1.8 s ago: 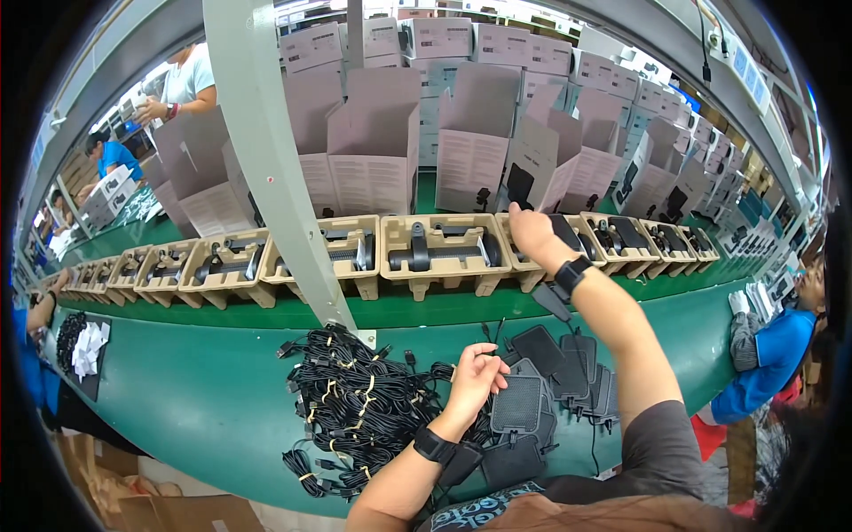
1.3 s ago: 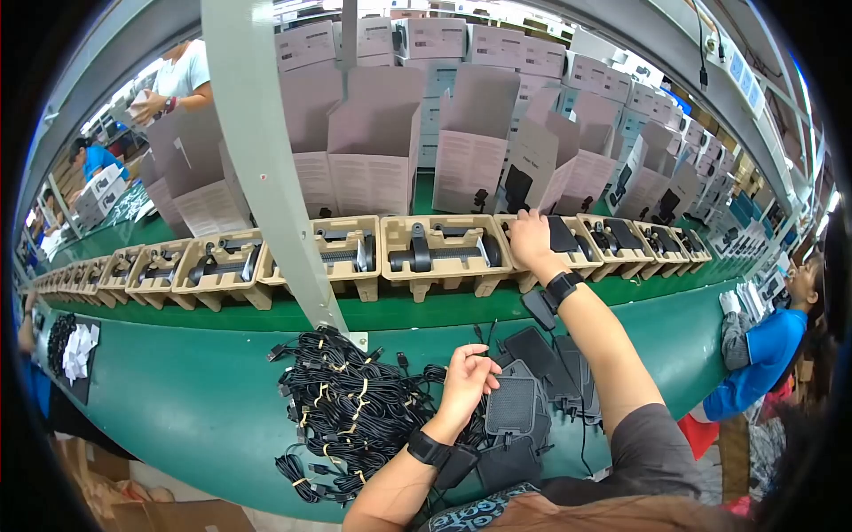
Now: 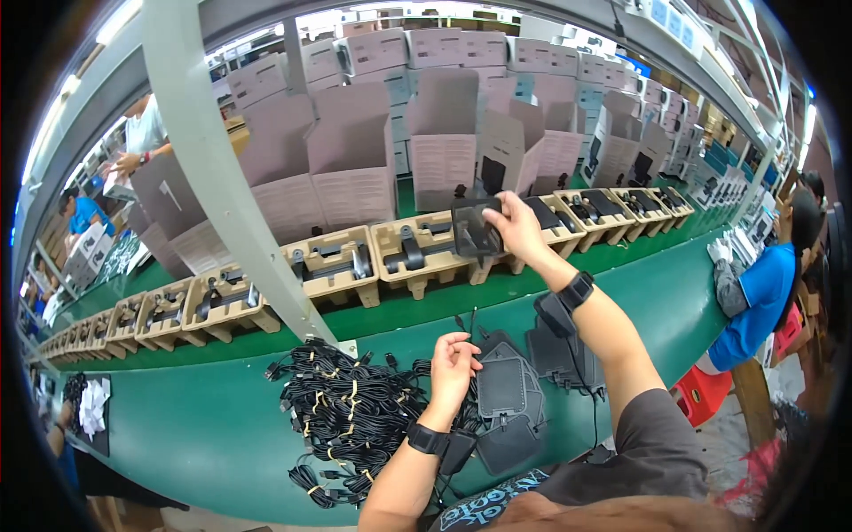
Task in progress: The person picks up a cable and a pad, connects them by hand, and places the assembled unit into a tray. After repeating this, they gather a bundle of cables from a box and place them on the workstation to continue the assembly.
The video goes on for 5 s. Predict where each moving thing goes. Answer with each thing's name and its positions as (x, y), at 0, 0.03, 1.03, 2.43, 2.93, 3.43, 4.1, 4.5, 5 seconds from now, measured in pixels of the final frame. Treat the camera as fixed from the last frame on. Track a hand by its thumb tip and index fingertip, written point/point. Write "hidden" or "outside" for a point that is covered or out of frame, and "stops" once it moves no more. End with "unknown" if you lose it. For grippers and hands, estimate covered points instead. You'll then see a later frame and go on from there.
black rectangular pad: (477, 226) (475, 219) (448, 228) stops
bundled black cable: hidden hidden (446, 384) (399, 348) (399, 221) (389, 229) hidden hidden hidden
left hand: (472, 345)/(471, 336) (473, 344)/(473, 336) (404, 347)/(387, 329) (415, 342)/(422, 333) (413, 346)/(413, 337) (414, 349)/(415, 340) (403, 354)/(401, 344) (381, 364)/(377, 350) (361, 361)/(357, 351)
right hand: (490, 214)/(500, 206) (486, 204)/(496, 199) (430, 375)/(430, 351) (427, 346)/(418, 322) (407, 228)/(414, 216) (401, 232)/(404, 221) (406, 233)/(411, 228) (391, 244)/(393, 232) (389, 245)/(394, 242)

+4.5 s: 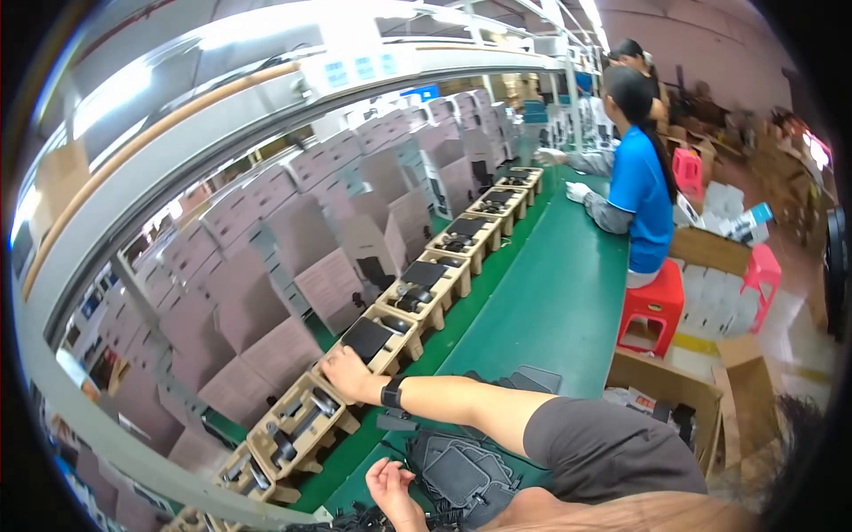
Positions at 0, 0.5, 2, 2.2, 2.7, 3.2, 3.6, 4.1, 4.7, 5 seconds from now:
black rectangular pad: (455, 472) (455, 472) (455, 472) (455, 472) (455, 472) (455, 472) (455, 472) (372, 494) (315, 435) (296, 411)
left hand: (395, 467)/(384, 460) (379, 477)/(370, 472) (372, 487)/(363, 483) (370, 489)/(362, 485) (367, 494)/(362, 489) (368, 491)/(359, 484) (364, 496)/(358, 489) (378, 491)/(372, 485) (372, 497)/(368, 491) (373, 499)/(370, 493)
right hand: (332, 377)/(328, 367) (332, 378)/(334, 374) (350, 388)/(341, 374) (344, 389)/(330, 377) (351, 385)/(346, 380) (345, 376)/(343, 373) (378, 449)/(370, 433) (390, 483)/(378, 463) (298, 381)/(289, 364) (276, 394)/(294, 374)

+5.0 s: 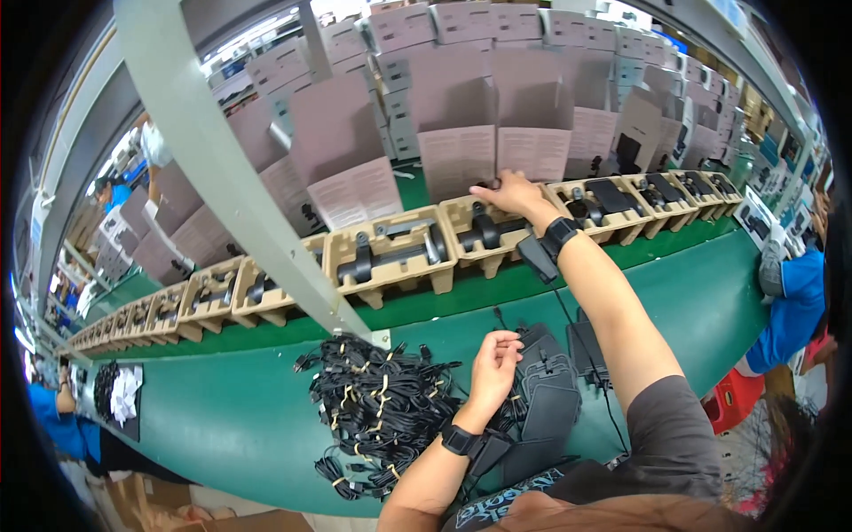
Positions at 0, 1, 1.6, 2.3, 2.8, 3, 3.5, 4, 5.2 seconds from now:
bundled black cable: hidden (487, 392) (487, 392) (478, 366) (466, 257) (452, 296) (470, 198) (472, 192) (470, 208)
left hand: (517, 346)/(517, 337) (443, 339)/(431, 324) (432, 340)/(422, 327) (425, 332)/(420, 322) (483, 357)/(492, 359) (453, 339)/(466, 342) (448, 343)/(451, 333) (443, 349)/(448, 340) (426, 358)/(430, 348)
right hand: (483, 183)/(506, 178) (474, 265)/(473, 257) (494, 389)/(481, 389) (495, 359)/(478, 355) (476, 274)/(461, 278) (462, 319)/(455, 305) (489, 210)/(479, 185) (481, 207)/(487, 200) (481, 221)/(485, 211)

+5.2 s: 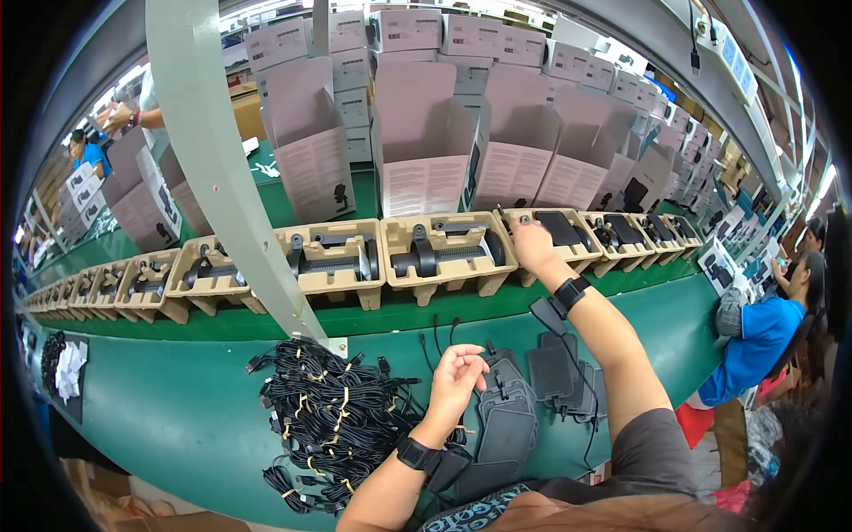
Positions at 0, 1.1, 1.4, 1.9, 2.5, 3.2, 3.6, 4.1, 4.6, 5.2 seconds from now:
black rectangular pad: (550, 371) (550, 371) (550, 371) (550, 371) (495, 395) (481, 209) (459, 232) (428, 244) stops
bundled black cable: (509, 222) (521, 229) (524, 236) (521, 236) (521, 236) hidden hidden hidden hidden hidden
bundled black cable: hidden hidden hidden (403, 432) (403, 432) (403, 432) (403, 432) (403, 432) (403, 432) (420, 321)
left hand: (483, 361)/(483, 352) (464, 367)/(465, 358) (458, 367)/(458, 358) (446, 368)/(448, 359) (434, 369)/(437, 358) (428, 372)/(429, 363) (417, 370)/(419, 361) (315, 343)/(319, 335) (289, 331)/(293, 323) (312, 340)/(317, 308)
right hand: (515, 236)/(518, 228) (521, 229)/(523, 227) (524, 231)/(524, 231) (540, 264)/(550, 256) (498, 422)/(490, 374) (504, 229)/(507, 227) (489, 241)/(501, 254) (413, 364)/(403, 349) (395, 437)/(373, 435) (391, 344)/(384, 326)

